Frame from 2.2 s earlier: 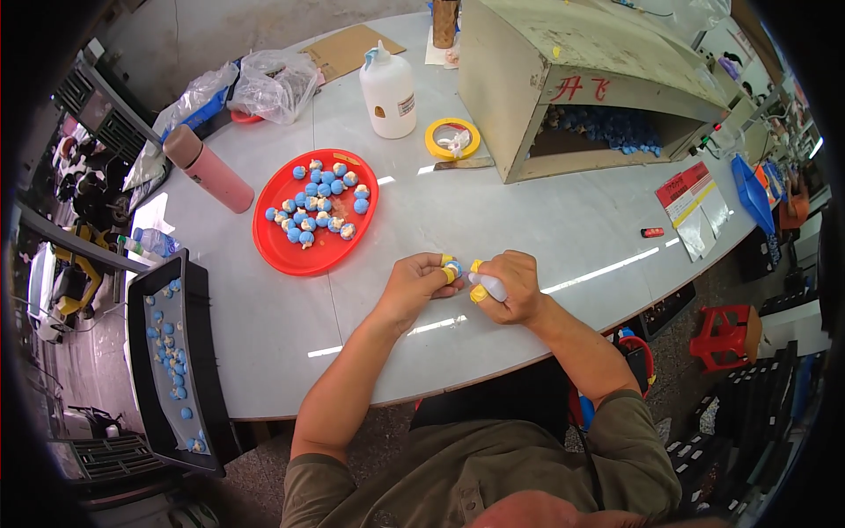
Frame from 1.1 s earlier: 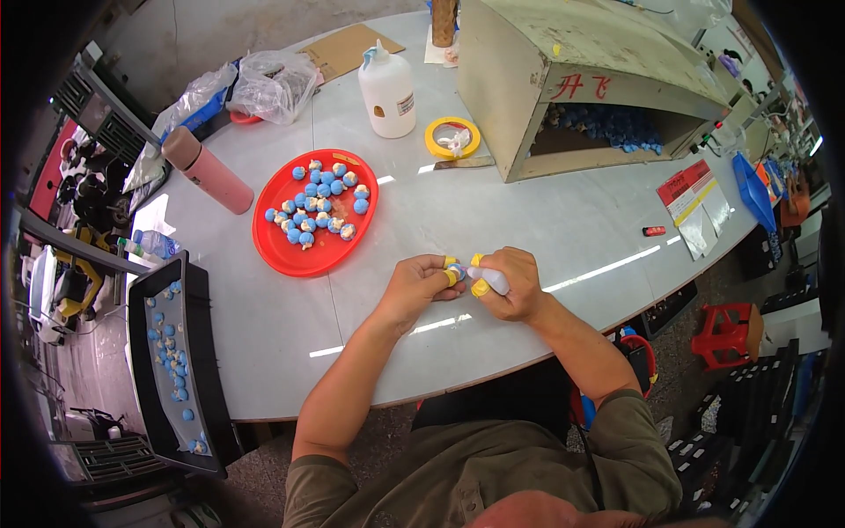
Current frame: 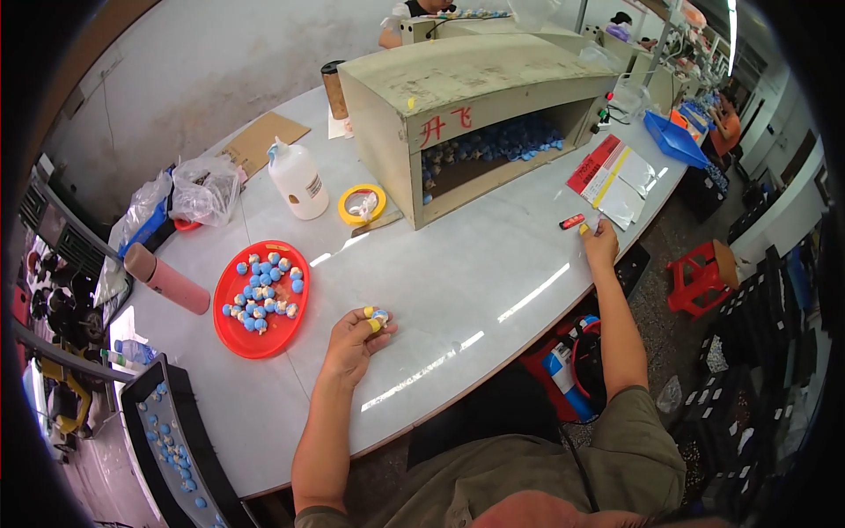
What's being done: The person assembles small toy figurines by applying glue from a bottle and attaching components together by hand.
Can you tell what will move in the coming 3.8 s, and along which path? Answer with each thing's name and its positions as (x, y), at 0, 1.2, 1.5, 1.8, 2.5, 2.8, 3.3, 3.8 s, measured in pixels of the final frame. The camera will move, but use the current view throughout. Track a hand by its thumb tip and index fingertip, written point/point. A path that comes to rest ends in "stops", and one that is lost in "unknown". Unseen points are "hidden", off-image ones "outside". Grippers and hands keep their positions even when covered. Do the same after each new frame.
left hand: (379, 317)/(381, 311) (380, 324)/(380, 314) (381, 333)/(382, 323) (372, 331)/(372, 320) (377, 335)/(376, 324) (378, 327)/(378, 318) (375, 318)/(375, 312) (367, 310)/(367, 303)
right hand: (584, 228)/(598, 224) (487, 147)/(494, 128) (499, 138)/(505, 121) (481, 140)/(488, 123) (443, 153)/(446, 140) (451, 146)/(452, 133) (480, 188)/(483, 181) (389, 285)/(389, 274)

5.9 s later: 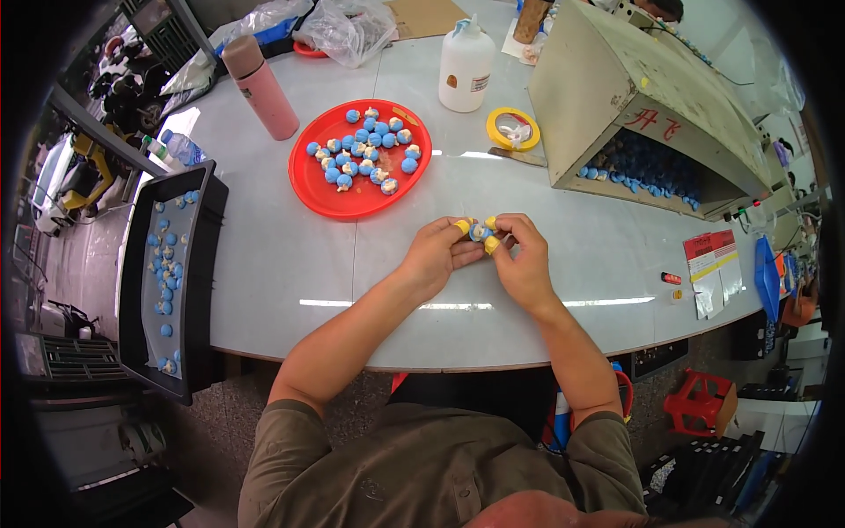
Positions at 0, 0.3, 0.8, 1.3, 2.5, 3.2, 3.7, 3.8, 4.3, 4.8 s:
blue and white figurine head: (477, 231) (485, 236) (488, 238) (489, 239) (480, 243) (482, 251) (483, 251) (482, 252) (481, 241) (486, 233)
left hand: (469, 227)/(473, 222) (475, 232)/(481, 226) (481, 235)/(484, 229) (483, 236)/(486, 231) (477, 234)/(483, 237) (479, 239)/(484, 245) (479, 239)/(484, 246) (479, 239)/(485, 246) (474, 233)/(481, 235) (480, 231)/(484, 227)
right hand: (495, 240)/(496, 223) (501, 239)/(502, 219) (502, 244)/(501, 220) (500, 245)/(500, 221) (487, 227)/(489, 244) (489, 234)/(495, 250) (490, 235)/(497, 251) (490, 235)/(498, 250) (490, 232)/(490, 244) (500, 230)/(496, 226)

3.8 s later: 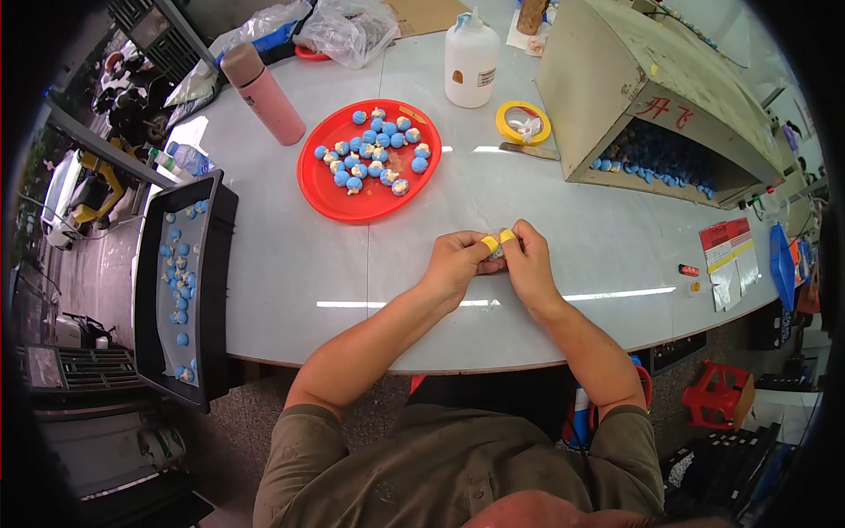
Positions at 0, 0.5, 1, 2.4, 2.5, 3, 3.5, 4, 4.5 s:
blue and white figurine head: (496, 249) (495, 239) (500, 230) (499, 238) (498, 239) (496, 237) (492, 237) (395, 186) hidden
left hand: (493, 237)/(500, 243) (488, 231)/(495, 232) (494, 229)/(497, 224) (490, 238)/(492, 230) (489, 241)/(492, 232) (489, 239)/(492, 230) (487, 237)/(489, 230) (406, 183)/(428, 175) (429, 198)/(449, 199)
right hand: (504, 232)/(512, 247) (504, 229)/(505, 241) (514, 226)/(510, 223) (509, 240)/(508, 236) (509, 242)/(507, 238) (509, 240)/(507, 235) (503, 240)/(501, 235) (525, 206)/(522, 191) (633, 156)/(640, 149)

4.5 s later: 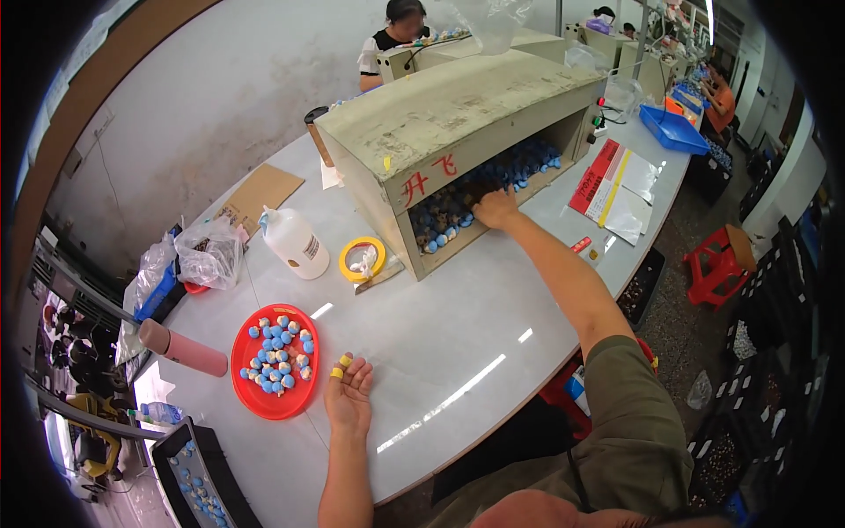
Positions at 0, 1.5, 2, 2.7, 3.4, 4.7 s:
small glue squeeze bottle: (595, 252) (595, 252) (595, 252) (601, 242) (426, 340) (432, 370)
blue and white figurine head: hidden hidden (411, 352) (400, 367) (410, 365) (414, 373)
left hand: (336, 365)/(351, 355) (358, 357)/(367, 348) (397, 363)/(397, 353) (396, 367)/(399, 358) (407, 369)/(409, 358) (412, 376)/(415, 366)
right hand: (475, 198)/(480, 185) (474, 222)/(467, 217) (418, 350)/(411, 326) (598, 246)/(617, 237) (420, 346)/(414, 329) (426, 370)/(423, 359)

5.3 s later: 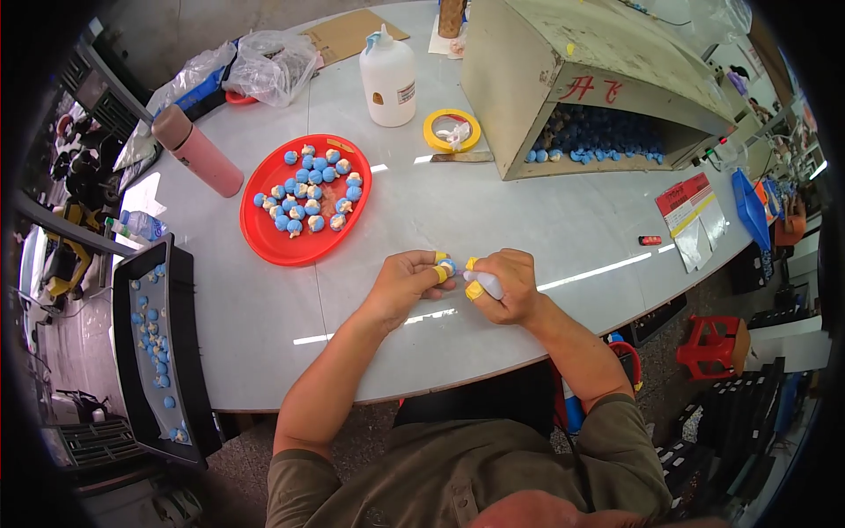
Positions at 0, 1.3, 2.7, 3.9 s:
small glue squeeze bottle: (485, 282) (485, 275) (657, 261) (657, 261)
blue and white figurine head: (448, 268) (449, 272) (436, 262) (431, 242)
left hand: (445, 268)/(449, 261) (447, 272)/(452, 264) (439, 265)/(436, 254) (429, 242)/(425, 235)
right hand: (474, 283)/(478, 271) (475, 276)/(480, 264) (613, 213)/(624, 199) (441, 250)/(440, 229)

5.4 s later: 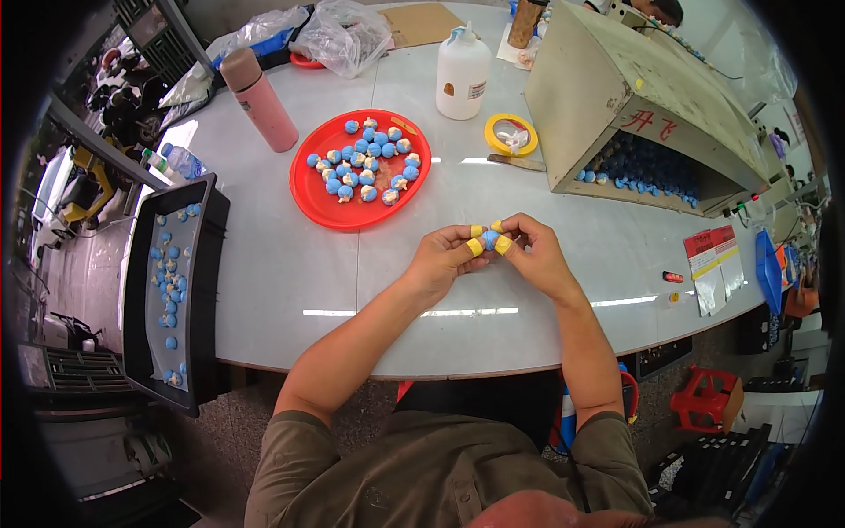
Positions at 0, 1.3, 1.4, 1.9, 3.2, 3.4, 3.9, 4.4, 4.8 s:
right hand: (496, 243)/(500, 231) (499, 224)/(501, 241) stops

